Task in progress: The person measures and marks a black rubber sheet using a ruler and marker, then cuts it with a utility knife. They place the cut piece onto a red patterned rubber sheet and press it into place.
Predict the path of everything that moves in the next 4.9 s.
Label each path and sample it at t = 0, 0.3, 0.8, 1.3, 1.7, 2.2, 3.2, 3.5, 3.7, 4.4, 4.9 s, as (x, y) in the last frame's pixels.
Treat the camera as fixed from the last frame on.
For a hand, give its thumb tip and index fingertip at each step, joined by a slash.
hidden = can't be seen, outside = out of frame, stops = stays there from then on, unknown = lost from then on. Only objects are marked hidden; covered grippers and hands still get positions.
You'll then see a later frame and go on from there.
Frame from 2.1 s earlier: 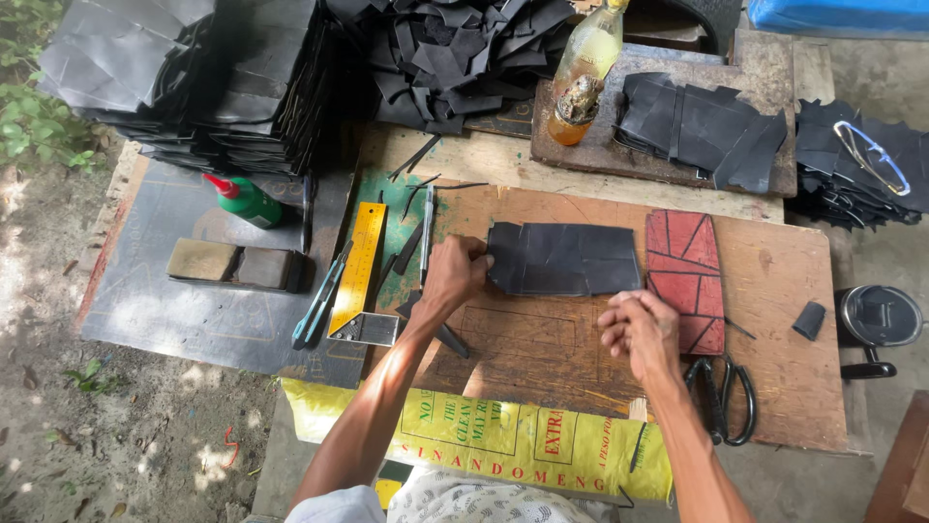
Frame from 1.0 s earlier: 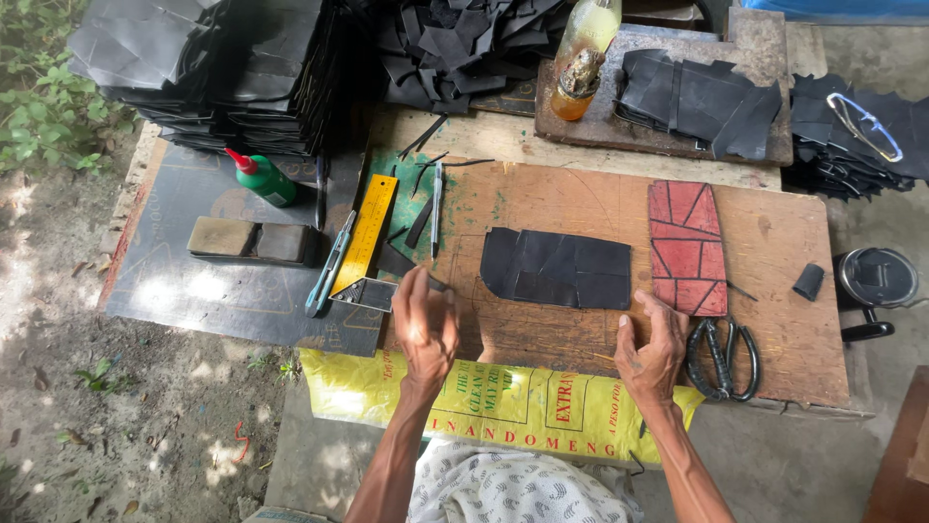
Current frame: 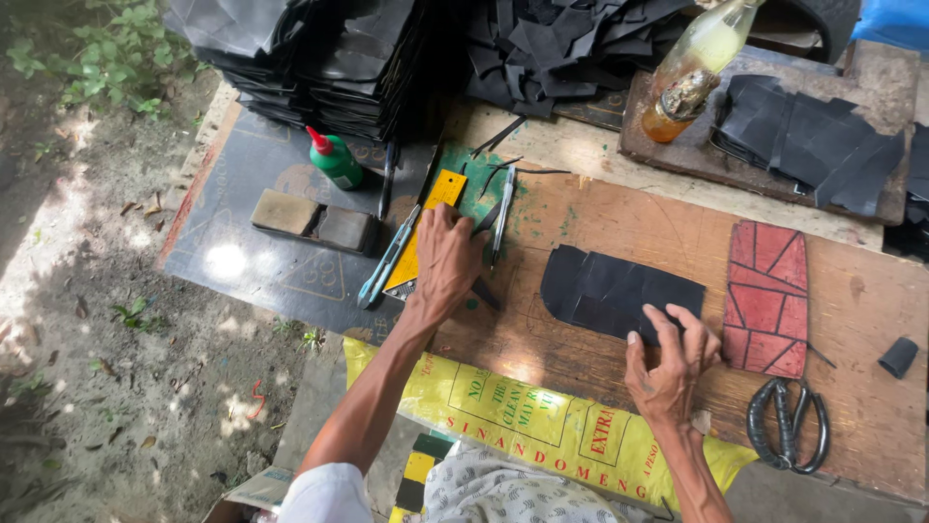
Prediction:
narrow black rubber strip: (486, 221) (473, 209) (482, 229) (507, 215) hidden hidden (552, 268) (529, 267) (535, 269) (553, 289) (579, 285)
white pen: (502, 214) (502, 214) (502, 214) (502, 214) (529, 192) (486, 178) (473, 187) stops
left hand: (482, 238)/(466, 230) (462, 232)/(453, 233) (477, 247)/(471, 246) (513, 235)/(513, 232) (482, 207)/(482, 212) (462, 206)/(448, 205) (539, 288)/(534, 270) (520, 288)/(518, 264) (524, 289)/(524, 270) (540, 296)/(541, 283) (556, 294)/(555, 282)

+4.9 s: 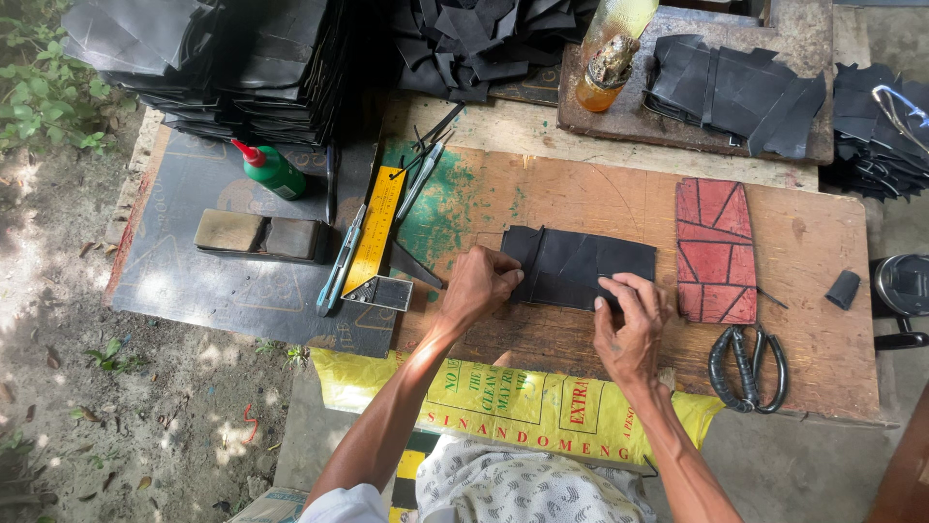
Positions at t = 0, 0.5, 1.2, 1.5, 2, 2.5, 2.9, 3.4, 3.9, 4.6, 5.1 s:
narrow black rubber strip: (531, 261) (528, 263) (508, 276) (520, 270) (525, 262) (525, 262) (525, 262) (525, 262) (525, 262) (523, 269) (518, 296)
light blue utility knife: (341, 261) (341, 261) (341, 261) (341, 261) (341, 261) (341, 261) (341, 261) (341, 261) (341, 261) (341, 261) (349, 231)
small thin wooden stick: hidden hidden hidden (528, 380) (525, 213) (524, 211) (513, 198) hidden hidden hidden hidden
left hand: (517, 273)/(515, 262) (503, 291)/(509, 275) (520, 239)/(534, 232) (522, 230)/(533, 221) (527, 221)/(541, 212) (526, 210)/(540, 202) (514, 202)/(524, 190) (486, 192)/(489, 182) (499, 209)/(505, 196) (526, 242)/(531, 228) (360, 257)/(351, 243)
right hand: (599, 302)/(602, 281) (554, 286)/(553, 260) (551, 288)/(550, 269) (523, 379)/(507, 379) (543, 284)/(545, 265) (542, 293)/(522, 270) (533, 295)/(522, 271) (532, 299)/(524, 273) (532, 298)/(524, 274) (531, 304)/(534, 275) (565, 296)/(562, 282)

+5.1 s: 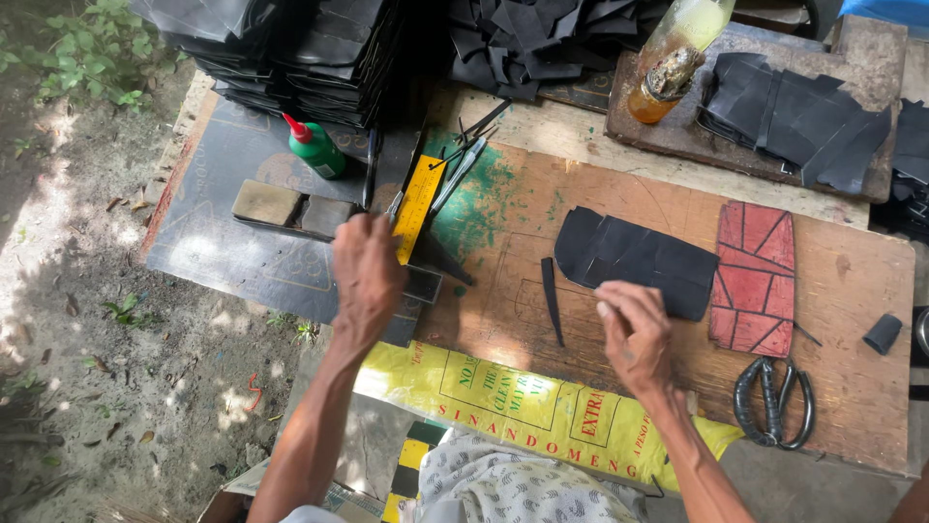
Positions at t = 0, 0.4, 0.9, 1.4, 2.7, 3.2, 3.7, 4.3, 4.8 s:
narrow black rubber strip: (552, 298) (547, 297) (514, 295) stops
yellow try square ruler: (415, 206) (415, 206) (400, 216) (408, 302) (455, 311) (536, 339) (528, 326) stops
light blue utility knife: (390, 212) (378, 210) (386, 242) (388, 351) (416, 370) (497, 389) (492, 378) stops
left hand: (398, 239)/(390, 224) (370, 244)/(367, 237) (406, 256)/(382, 261) (410, 354)/(419, 359) (444, 374)/(450, 382) (525, 392)/(526, 408) (520, 378)/(524, 391) (522, 374)/(525, 382) (521, 371)/(525, 379)
right hand: (600, 303)/(598, 289) (557, 324)/(550, 297) (537, 325)/(536, 300) (526, 322)/(522, 290) (546, 301)/(544, 280) (551, 297)/(556, 276) (534, 297)/(540, 271) stops

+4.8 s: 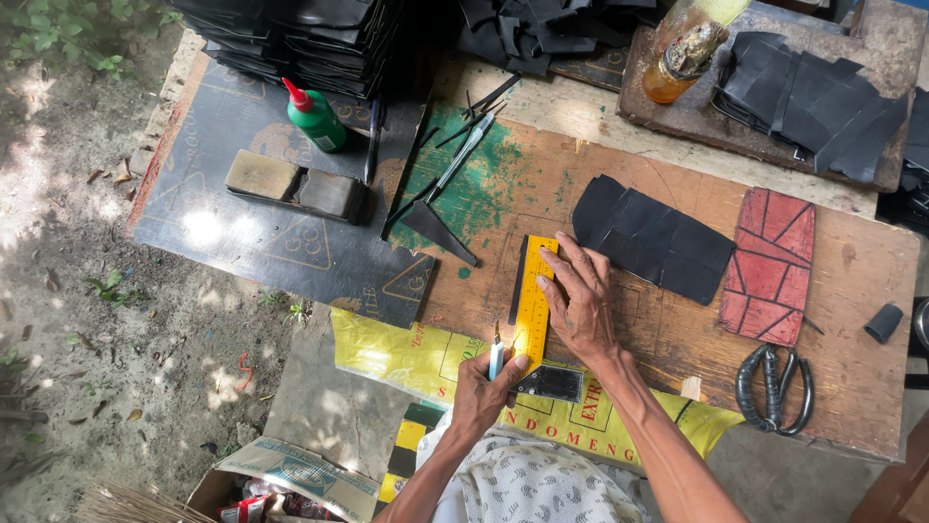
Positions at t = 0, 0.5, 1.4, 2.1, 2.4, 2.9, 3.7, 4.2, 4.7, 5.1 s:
light blue utility knife: (495, 359) (495, 358) (493, 354) (494, 354) (494, 355) (492, 355) (449, 329) (506, 290) (519, 279) (519, 275)
left hand: (524, 358)/(527, 366) (523, 356)/(526, 366) (522, 354)/(524, 367) (521, 356)/(524, 367) (521, 356)/(526, 366) (520, 355)/(523, 368) (453, 340)/(466, 333) (510, 294)/(513, 283) (520, 286)/(518, 273) (522, 285)/(521, 274)
right hand: (540, 280)/(545, 252) (539, 278)/(544, 250) (535, 296)/(542, 254) (525, 329)/(544, 256) (526, 329)/(543, 256) (525, 327)/(541, 257) (524, 326)/(536, 256) (535, 322)/(535, 260) stops

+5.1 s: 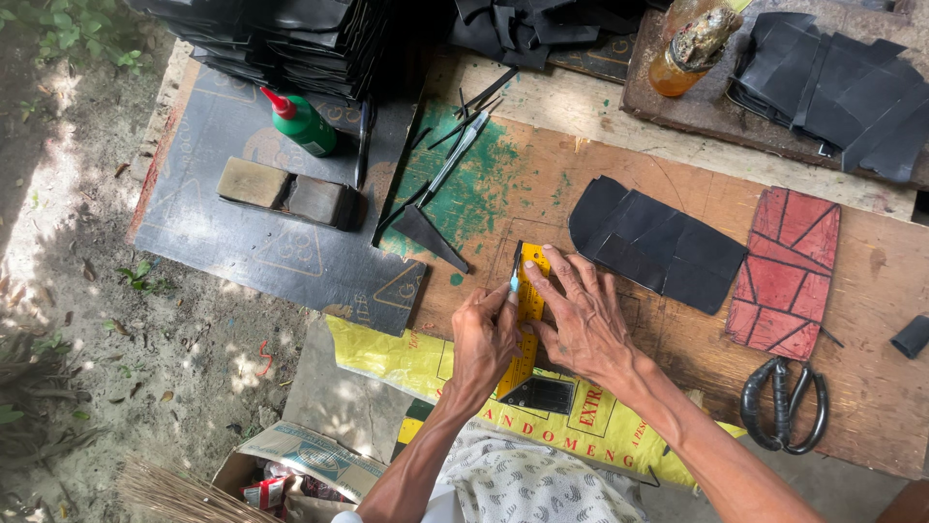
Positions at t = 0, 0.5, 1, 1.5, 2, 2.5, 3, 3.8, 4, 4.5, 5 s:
yellow try square ruler: (527, 317) (526, 315) (527, 316) (525, 315) (525, 316) (527, 314) (526, 315) (524, 317) (525, 317) (513, 318) (405, 213)
light blue utility knife: (514, 285) (515, 282) (515, 286) (506, 350) (496, 370) (513, 280) (512, 286) (502, 360) (501, 366) (456, 384) (390, 245)
left hand: (516, 296)/(517, 283) (514, 297)/(515, 288) (515, 301)/(515, 290) (504, 361)/(504, 366) (492, 380)/(496, 372) (513, 289)/(512, 278) (512, 300)/(515, 289) (499, 378)/(499, 382) (499, 383)/(501, 387) (485, 378)/(465, 363) (399, 270)/(379, 246)
right hand: (540, 329)/(532, 266) (538, 328)/(532, 264) (538, 329)/(532, 264) (529, 326)/(534, 262) (528, 327)/(531, 262) (535, 329)/(530, 263) (539, 328)/(529, 262) (527, 329)/(529, 265) (527, 331)/(530, 264) (556, 305)/(569, 262) (530, 280)/(531, 253)

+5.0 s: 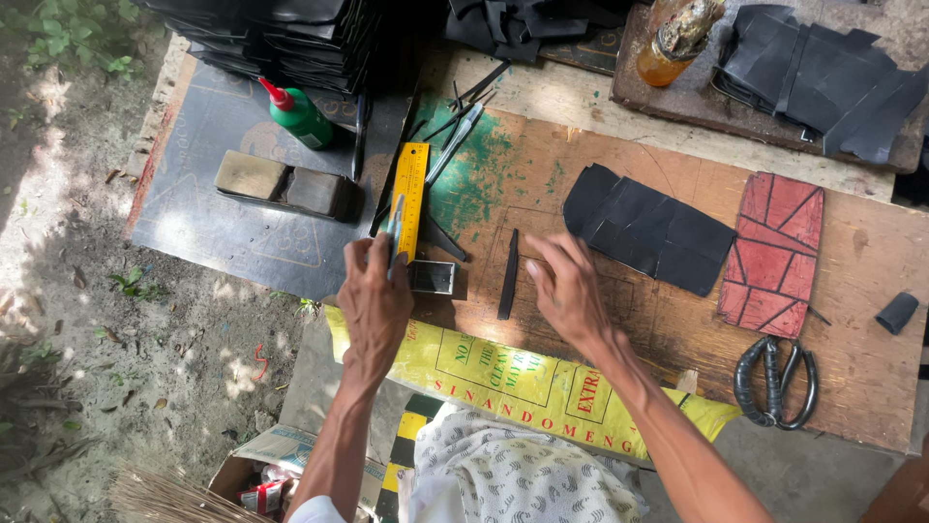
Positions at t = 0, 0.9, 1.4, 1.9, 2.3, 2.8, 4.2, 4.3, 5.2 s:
narrow black rubber strip: (509, 275) (564, 261) (567, 277) (540, 242) (581, 306) (563, 289) (540, 289) stops
left hand: (402, 260)/(383, 237) (558, 271)/(555, 250) (565, 268)/(570, 274) (539, 247)/(544, 239) (560, 296)/(562, 285) (546, 257)/(537, 249) (571, 204)/(571, 187) (571, 206)/(571, 190) (551, 247)/(585, 174)
right hand: (529, 268)/(530, 242) (574, 251)/(581, 229) (578, 264)/(591, 239) (594, 345)/(596, 310) (601, 309)/(603, 301) (577, 328)/(575, 330) (619, 232)/(627, 207) (612, 237)/(619, 212) (583, 257)/(614, 202)

